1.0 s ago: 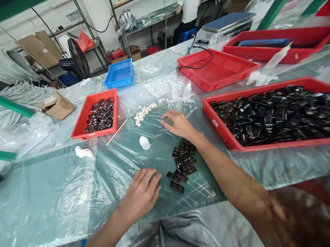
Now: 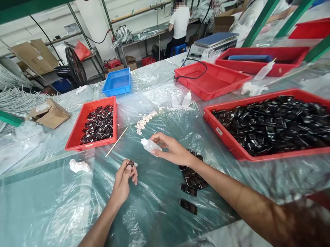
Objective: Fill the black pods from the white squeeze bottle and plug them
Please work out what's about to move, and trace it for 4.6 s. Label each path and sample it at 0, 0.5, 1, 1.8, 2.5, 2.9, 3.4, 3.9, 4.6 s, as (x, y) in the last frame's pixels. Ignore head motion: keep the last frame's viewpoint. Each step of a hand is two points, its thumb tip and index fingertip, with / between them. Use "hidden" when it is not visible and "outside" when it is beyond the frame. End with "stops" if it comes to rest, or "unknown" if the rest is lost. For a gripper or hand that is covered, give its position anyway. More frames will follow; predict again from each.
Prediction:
white squeeze bottle: (152, 146) (149, 159) (147, 164) (146, 170) (152, 154) (150, 159) (148, 168) stops
black pod: (131, 164) (131, 164) (132, 166) (133, 167) (130, 164) (131, 169) stops
left hand: (131, 163)/(134, 172) (133, 166)/(137, 163) (133, 167)/(139, 164) (134, 167)/(139, 165) (131, 165)/(137, 163) (136, 167)/(133, 169) (134, 168)/(136, 169) stops
right hand: (150, 151)/(149, 144) (148, 164)/(144, 158) (149, 168)/(139, 162) (150, 170)/(134, 170) (149, 158)/(151, 150) (148, 163)/(148, 156) (148, 172)/(141, 166) (150, 170)/(140, 166) (151, 171)/(137, 170)

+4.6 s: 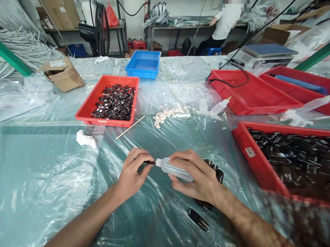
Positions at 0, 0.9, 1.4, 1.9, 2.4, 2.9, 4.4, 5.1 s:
white squeeze bottle: (175, 169) (176, 149) (165, 151) stops
black pod: (150, 162) (148, 161) (143, 153) (137, 150) (146, 160) (149, 170) (146, 173) (150, 169)
left hand: (150, 160)/(154, 164) (147, 159)/(149, 161) (143, 153)/(145, 153) (141, 150)/(143, 149) (150, 161)/(153, 160) (155, 169)/(160, 172) (157, 173)/(149, 172) (157, 170)/(156, 170)
right hand: (171, 170)/(163, 166) (170, 154)/(174, 141) (164, 125)/(166, 125) (156, 120)/(159, 117) (159, 153)/(155, 151) (157, 173)/(148, 160) (212, 127)/(214, 126) (194, 138)/(187, 141)

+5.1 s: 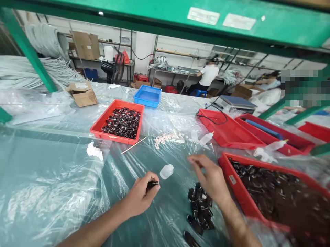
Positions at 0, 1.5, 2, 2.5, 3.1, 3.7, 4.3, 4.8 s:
black pod: (153, 184) (141, 185) hidden hidden hidden hidden hidden hidden
black pod: (195, 224) (195, 224) (195, 224) (195, 224) (195, 224) (188, 216) (156, 177) (152, 168)
left hand: (159, 186)/(157, 186) (153, 182)/(144, 183) unknown
right hand: (190, 160)/(184, 162) (182, 168)/(181, 173) (194, 145)/(194, 149) (194, 147)/(194, 150) (193, 146)/(193, 149) (192, 147)/(191, 151) (166, 176)/(163, 168) (170, 178)/(167, 166)

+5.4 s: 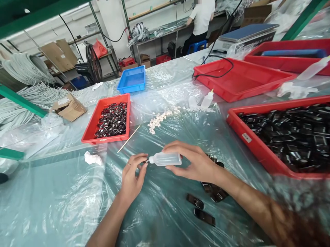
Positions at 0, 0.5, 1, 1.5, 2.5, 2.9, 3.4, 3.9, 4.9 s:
white squeeze bottle: (166, 159) (167, 161) (167, 164) (171, 152) (164, 165) (166, 167) (170, 154) (166, 161) (167, 147)
right hand: (166, 164)/(163, 158) (167, 165)/(162, 160) (168, 167)/(157, 165) (169, 157)/(167, 147) (166, 169)/(157, 162) (169, 170)/(161, 165) (169, 161)/(166, 151) (166, 168)/(162, 160) (164, 155)/(164, 144)

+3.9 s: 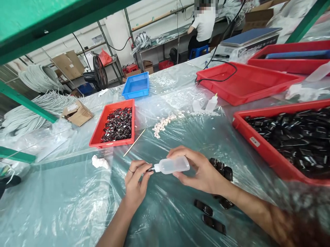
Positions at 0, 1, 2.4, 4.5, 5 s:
white squeeze bottle: (173, 165) (172, 151) (171, 159) stops
black pod: (150, 169) (147, 166) (157, 181) hidden (158, 183)
left hand: (149, 169)/(153, 166) (148, 165)/(150, 165) (160, 181)/(163, 184) unknown
right hand: (173, 171)/(169, 163) (170, 158)/(169, 148) (156, 189)/(151, 190) (205, 129)/(207, 132) (167, 183)/(169, 185)

